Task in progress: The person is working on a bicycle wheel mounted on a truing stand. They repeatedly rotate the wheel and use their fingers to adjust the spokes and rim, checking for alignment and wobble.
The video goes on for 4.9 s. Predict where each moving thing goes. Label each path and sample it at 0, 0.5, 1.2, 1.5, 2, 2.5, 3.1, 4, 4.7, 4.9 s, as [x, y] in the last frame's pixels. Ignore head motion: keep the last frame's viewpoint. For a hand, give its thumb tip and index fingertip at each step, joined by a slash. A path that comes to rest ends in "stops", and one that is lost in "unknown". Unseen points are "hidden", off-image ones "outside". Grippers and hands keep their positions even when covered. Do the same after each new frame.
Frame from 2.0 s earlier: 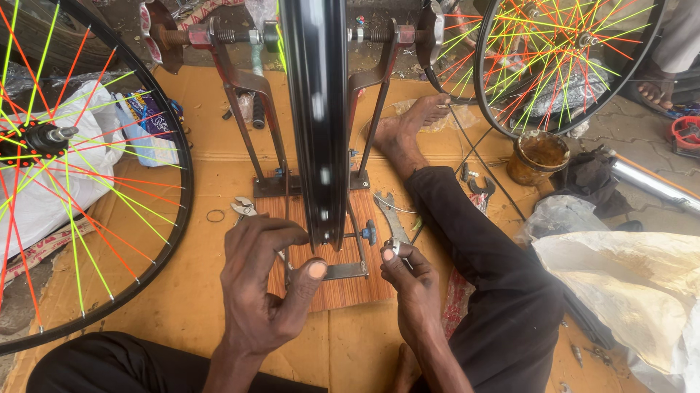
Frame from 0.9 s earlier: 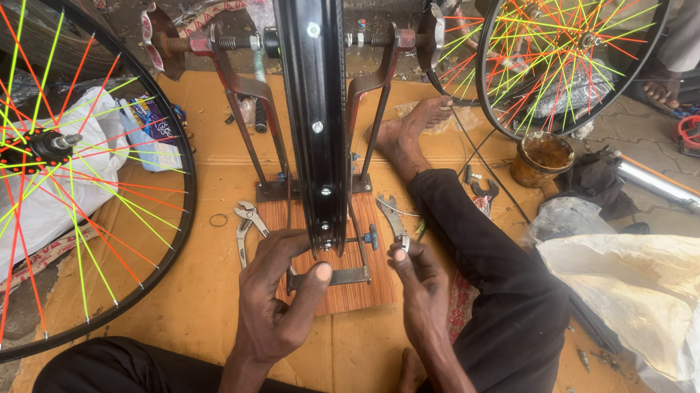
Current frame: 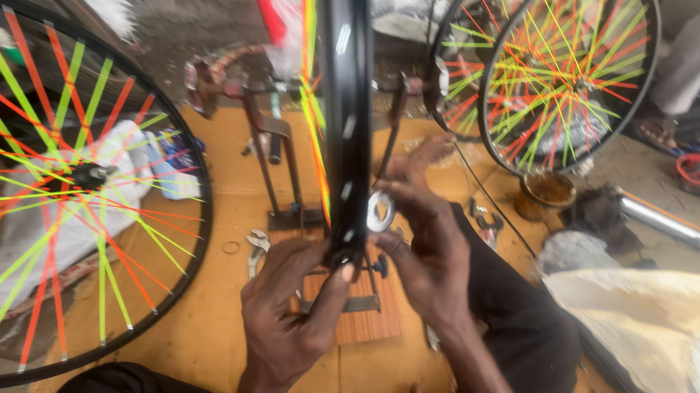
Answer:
black bicycle wheel with neon spokes: [341, 109] [342, 66] [350, 68] [356, 69] [359, 72] [356, 76] [350, 55] [359, 70] [350, 63] [348, 61]
round silver spoke wrench: [380, 211] [364, 169] [328, 72] [329, 68] [331, 60] [333, 54] hidden hidden [402, 73] hidden
left hand: [344, 267]/[336, 243] [345, 110]/[304, 57] [294, 73]/[349, 61] [320, 41]/[386, 57] [312, 41]/[374, 40] [387, 217]/[335, 152] [401, 125]/[314, 23] [329, 32]/[392, 67] [396, 176]/[309, 88] [398, 144]/[311, 45]
right hand: [372, 238]/[394, 188] [352, 115]/[350, 85] [329, 87]/[354, 52] [352, 105]/[344, 35] [355, 121]/[345, 41] [346, 80]/[368, 59] [372, 61]/[360, 35] [375, 101]/[365, 23] [383, 108]/[405, 49] [376, 107]/[363, 81]

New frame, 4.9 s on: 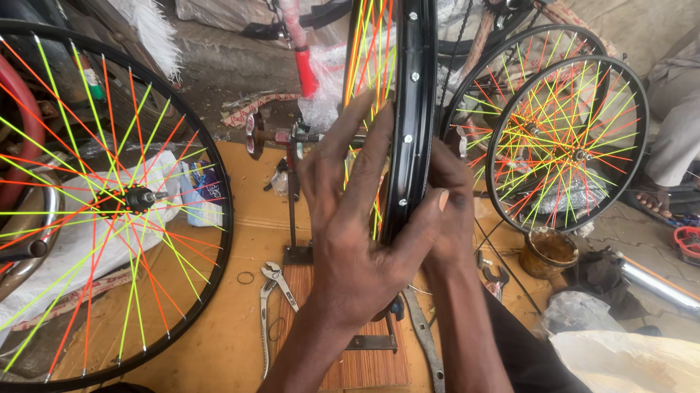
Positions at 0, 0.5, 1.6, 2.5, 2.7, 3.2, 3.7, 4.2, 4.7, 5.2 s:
round silver spoke wrench: hidden hidden hidden [384, 148] [384, 129] hidden hidden hidden hidden [385, 151]
left hand: [434, 202]/[377, 124] [434, 203]/[382, 126] [417, 268]/[375, 204] [440, 209]/[356, 125] [366, 141]/[395, 111] [382, 106]/[392, 113] [424, 253]/[373, 177] [431, 221]/[380, 135] [377, 143]/[413, 167] [365, 139]/[409, 139]
right hand: [409, 167]/[399, 145] [393, 170]/[398, 110] [419, 155]/[435, 104] [408, 130]/[406, 111] [382, 147]/[400, 133] [382, 169]/[399, 135] [409, 203]/[411, 171] [401, 174]/[414, 128] [402, 193]/[412, 146] [395, 191]/[409, 148]

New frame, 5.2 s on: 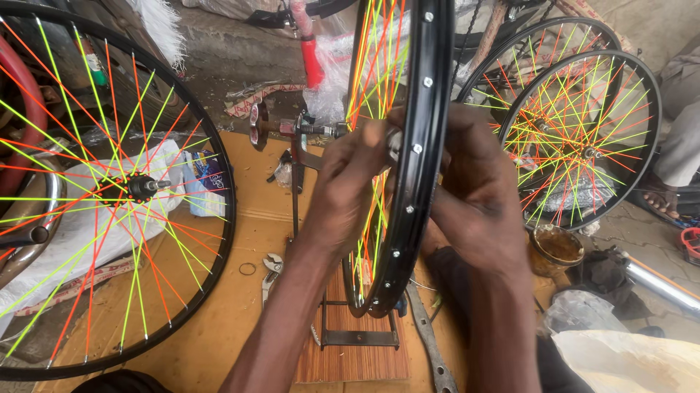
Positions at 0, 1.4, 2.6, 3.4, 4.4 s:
left hand: [375, 130]/[418, 131] [448, 199]/[394, 119] [434, 294]/[377, 216] [455, 214]/[377, 120] [375, 113]/[425, 117]
right hand: [404, 184]/[419, 139] [424, 137]/[413, 113] [395, 152]/[424, 102] [414, 151]/[431, 110] [409, 178]/[414, 117]

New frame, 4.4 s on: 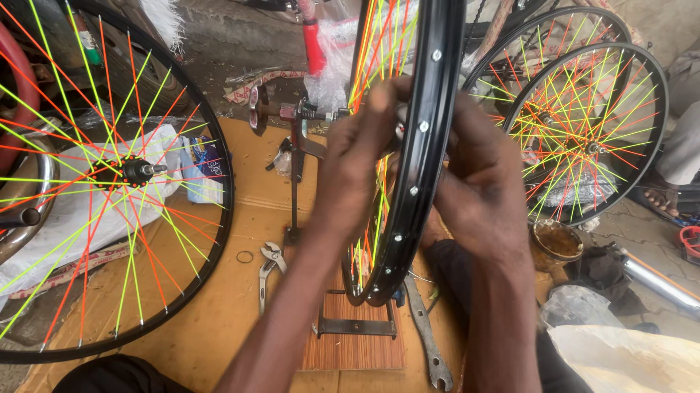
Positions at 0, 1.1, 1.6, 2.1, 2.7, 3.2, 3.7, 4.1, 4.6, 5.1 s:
black bicycle wheel with neon spokes: [413, 120] [416, 120] [415, 123] [412, 123] [412, 119] [415, 116] [415, 116] [412, 123] [417, 119] [401, 141]
round silver spoke wrench: [400, 128] hidden hidden [397, 118] hidden hidden [395, 136] [422, 131] [453, 126] [451, 99]
left hand: [378, 96]/[429, 103] [455, 203]/[385, 110] [448, 196]/[397, 99] [374, 114]/[412, 107] [428, 272]/[364, 190] [441, 213]/[392, 110] [380, 172]/[395, 126] [398, 97]/[428, 146] [443, 140]/[402, 68] [356, 257]/[385, 253]
right hand: [411, 166]/[419, 102] [418, 148]/[430, 111] [413, 125]/[408, 94] [419, 144]/[428, 127] [429, 157]/[454, 134] [410, 147]/[403, 112] [388, 151]/[426, 136] [409, 166]/[419, 159] [442, 168]/[450, 157] [437, 110]/[452, 113]

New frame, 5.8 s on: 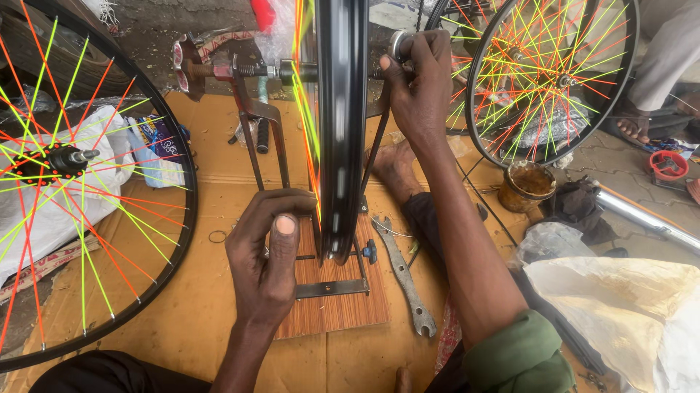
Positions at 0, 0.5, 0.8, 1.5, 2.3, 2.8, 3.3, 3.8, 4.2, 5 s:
black bicycle wheel with neon spokes: [334, 93] [337, 96] [339, 96] [344, 102] [344, 96] [330, 103] [339, 101] [316, 112] [330, 104] [337, 101]
left hand: [290, 213]/[310, 206] [292, 222]/[311, 211] [299, 225]/[312, 207] [307, 209]/[313, 204] [246, 197]/[288, 199] [347, 215]/[325, 210] [354, 210]/[328, 226] [307, 178]/[311, 168] [352, 205]/[324, 203] [336, 220]/[308, 226]
right hand: [382, 59]/[402, 59] [382, 60]/[402, 60] [381, 60]/[401, 58] [402, 45]/[403, 46] [420, 32]/[421, 45] [410, 46]/[404, 44] [405, 49]/[400, 50] [421, 40]/[418, 45] [423, 42]/[416, 46] [401, 54]/[401, 38]

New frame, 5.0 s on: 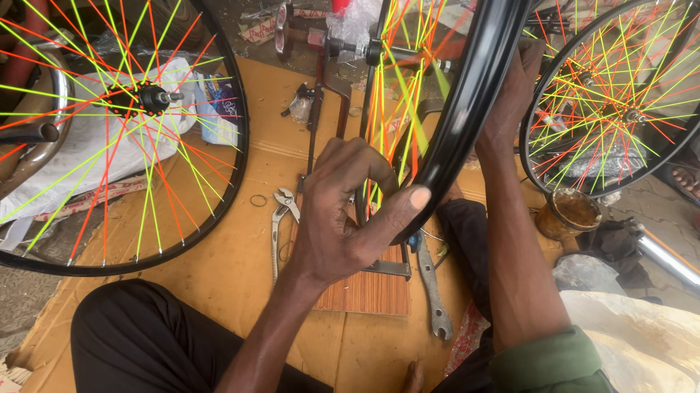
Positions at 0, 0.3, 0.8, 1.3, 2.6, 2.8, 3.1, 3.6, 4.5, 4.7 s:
black bicycle wheel with neon spokes: [448, 82] [449, 79] [444, 80] [436, 76] [455, 36] [456, 38] [456, 34] [459, 32] [455, 37] [454, 36]
left hand: [420, 197]/[385, 199] [424, 208]/[392, 220] [429, 193]/[402, 201] [419, 197]/[398, 206] [422, 183]/[414, 188] [423, 183]/[413, 188] [428, 178]/[411, 188] [439, 175]/[404, 136] [415, 193]/[416, 173] [413, 195]/[417, 179]
right hand: [485, 55]/[489, 38] [487, 53]/[491, 39] [470, 59]/[487, 57] [445, 164]/[446, 153] [474, 9]/outside [441, 6]/[508, 10] [474, 28]/[509, 27] [488, 49]/[539, 7] [447, 1]/[522, 36] [465, 53]/[512, 31]

